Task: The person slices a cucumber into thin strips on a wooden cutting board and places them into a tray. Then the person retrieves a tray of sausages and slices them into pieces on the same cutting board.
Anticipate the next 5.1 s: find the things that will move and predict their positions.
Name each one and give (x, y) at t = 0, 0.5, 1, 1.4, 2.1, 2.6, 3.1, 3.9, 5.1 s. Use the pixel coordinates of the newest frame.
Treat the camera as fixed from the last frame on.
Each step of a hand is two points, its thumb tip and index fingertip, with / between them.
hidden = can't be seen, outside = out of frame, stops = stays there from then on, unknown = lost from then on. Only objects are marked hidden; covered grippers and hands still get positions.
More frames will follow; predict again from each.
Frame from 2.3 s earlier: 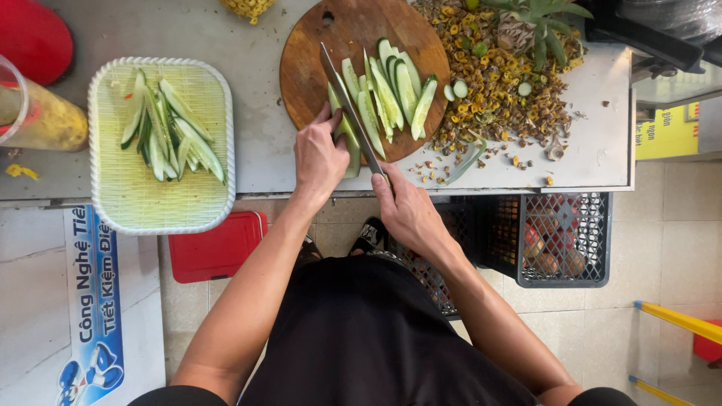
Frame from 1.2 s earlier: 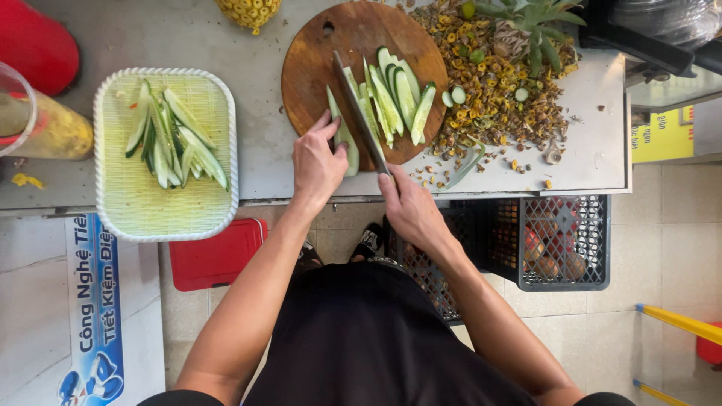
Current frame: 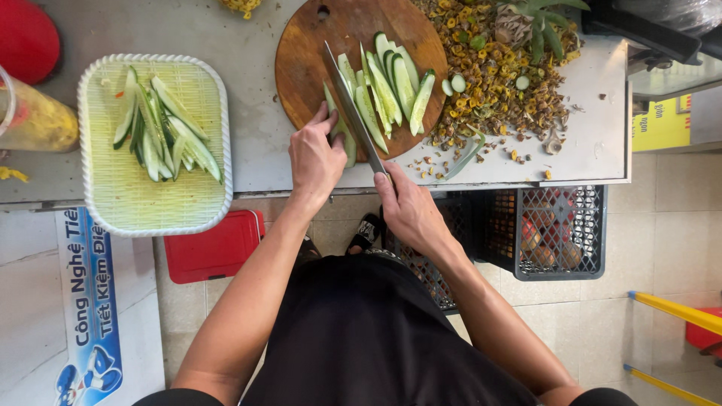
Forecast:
cleaver with wooden handle: (362, 129) (362, 146) (360, 130) (354, 128) (348, 122) (361, 131) (367, 146) (357, 134) (357, 148)
right hand: (378, 174)/(382, 160) (384, 192)/(384, 181) (377, 172)/(378, 163) (375, 173)/(375, 162) (365, 170)/(368, 156) (377, 176)/(380, 165) (385, 194)/(384, 182) (373, 178)/(377, 167) (375, 195)/(376, 182)

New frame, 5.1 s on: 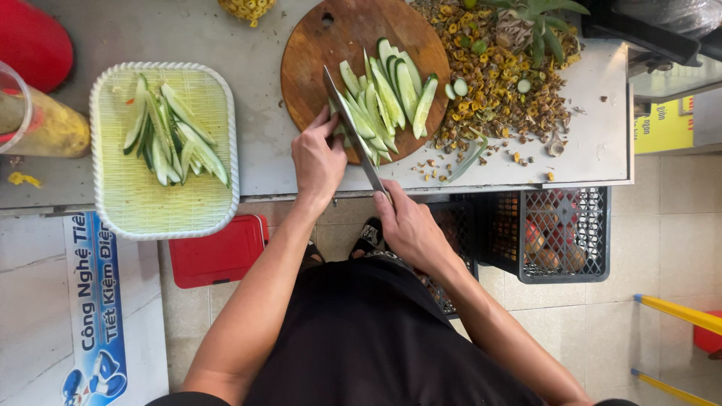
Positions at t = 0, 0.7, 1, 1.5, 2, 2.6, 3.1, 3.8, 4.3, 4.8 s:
cleaver with wooden handle: (361, 150) (357, 133) (358, 134) (360, 140) (361, 130) (361, 131) (355, 118) (358, 111) (354, 114) (348, 124)
left hand: (335, 136)/(336, 110) (337, 131)/(337, 108) (337, 131)/(339, 108) (338, 132)/(338, 107) (339, 127)/(340, 109) (339, 126)/(341, 109) (340, 121)/(342, 104) (336, 98)/(318, 72) (355, 114)/(334, 96) (338, 94)/(324, 80)
right hand: (379, 195)/(379, 183) (373, 181)/(377, 167) (373, 181)/(376, 166) (374, 186)/(377, 171) (377, 179)/(380, 164) (375, 175)/(380, 160) (371, 162)/(370, 153) (381, 172)/(390, 141) (373, 173)/(380, 142) (368, 177)/(372, 144)

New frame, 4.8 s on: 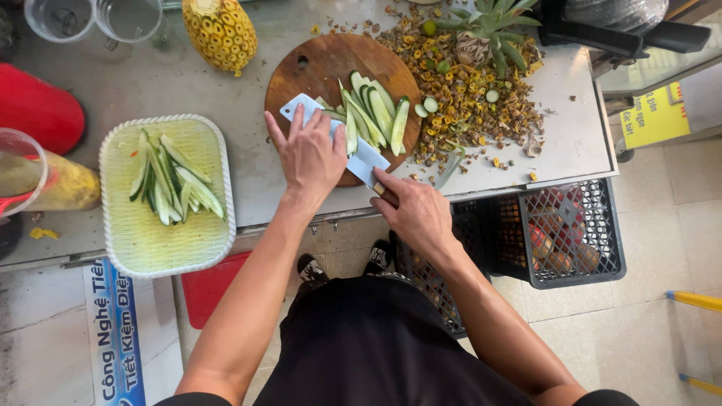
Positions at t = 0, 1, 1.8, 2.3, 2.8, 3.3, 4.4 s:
cleaver with wooden handle: (352, 153) (350, 154) (385, 159) (382, 146) (411, 165) (387, 174) (274, 235)
bunch of cucumber strips: (371, 113) (371, 113) (353, 123) (337, 127) (332, 130) (330, 134) (145, 262)
left hand: (342, 128)/(329, 118) (324, 111)/(313, 89) (348, 126)/(308, 103) (350, 121)/(300, 102) (360, 125)/(293, 102) (356, 141)/(315, 100) (228, 201)/(177, 175)
right hand: (373, 201)/(375, 170) (367, 194)/(370, 169) (402, 199)/(403, 177) (407, 190)/(406, 174) (445, 171)/(439, 190) (416, 167)/(439, 193) (306, 217)/(299, 237)

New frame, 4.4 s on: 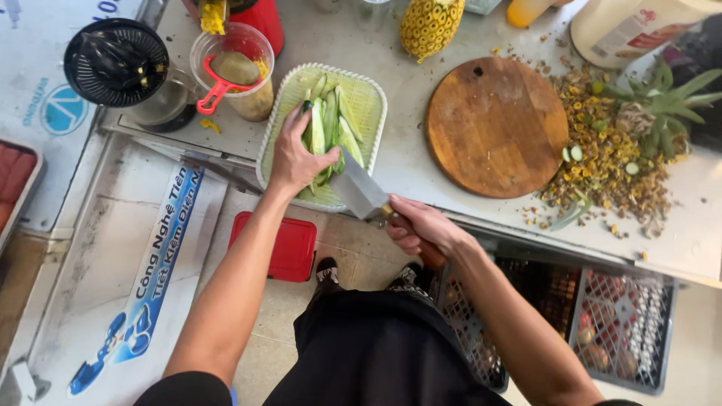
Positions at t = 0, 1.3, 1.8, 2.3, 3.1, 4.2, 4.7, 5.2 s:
cleaver with wooden handle: (368, 195) (491, 153) stops
bunch of cucumber strips: (324, 132) (339, 145) (387, 233) outside outside outside outside outside
white and yellow plastic basket tray: (323, 136) (338, 140) (402, 264) outside outside outside outside outside
left hand: (337, 149)/(313, 104) (295, 146)/(280, 138) (326, 228)/(332, 214) (482, 390)/(495, 377) outside outside outside outside
right hand: (395, 199)/(377, 213) (368, 203)/(387, 179) (421, 316)/(439, 274) outside outside outside outside outside

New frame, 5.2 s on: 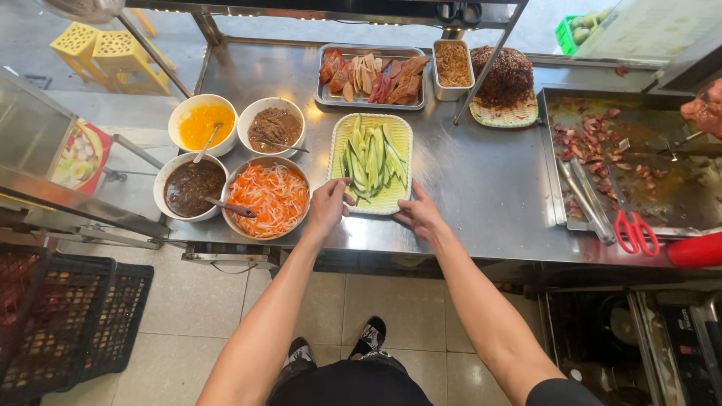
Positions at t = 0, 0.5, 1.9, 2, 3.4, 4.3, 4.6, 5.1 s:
bunch of cucumber strips: (369, 161) (329, 177) hidden hidden hidden hidden hidden hidden
white and yellow plastic basket tray: (371, 164) (329, 182) hidden hidden hidden hidden hidden hidden
left hand: (342, 181)/(352, 179) (317, 226)/(341, 217) outside outside outside outside outside outside
right hand: (399, 204)/(408, 178) (326, 197)/(326, 178) outside outside outside outside outside outside

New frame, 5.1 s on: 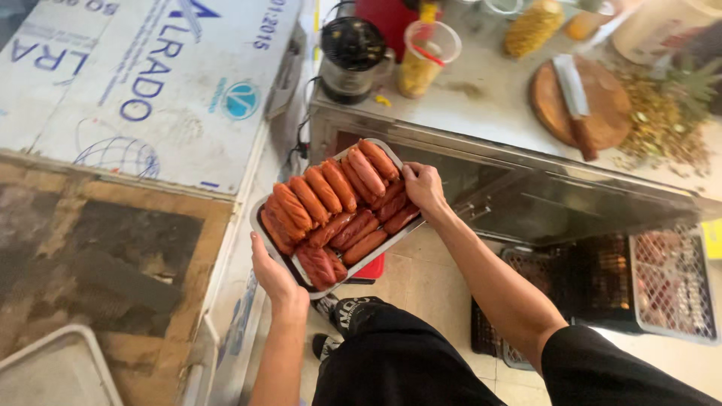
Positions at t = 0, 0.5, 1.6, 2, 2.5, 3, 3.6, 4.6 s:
cleaver with wooden handle: (575, 100) (575, 100) (509, 58) (552, 67) (603, 51) outside stops
metal tray of sausages: (337, 215) (423, 162) (432, 42) stops
dark patterned cloth: hidden hidden hidden (666, 31) (666, 31) (666, 31) (620, 23) (568, 62)
left hand: (253, 234)/(267, 218) (367, 176)/(372, 168) (459, 67)/(450, 64) (461, 57)/(457, 51) (475, 34)/(475, 18) (508, 76)/(493, 80) (514, 68)/(507, 70) (523, 87)/(530, 68)
right hand: (405, 165)/(402, 165) (466, 128)/(462, 126) (496, 96)/(509, 82) (534, 106)/(531, 98) (556, 121)/(559, 109) (590, 42)/(587, 44) (634, 1)/(622, 14) (561, 68)/(579, 50)

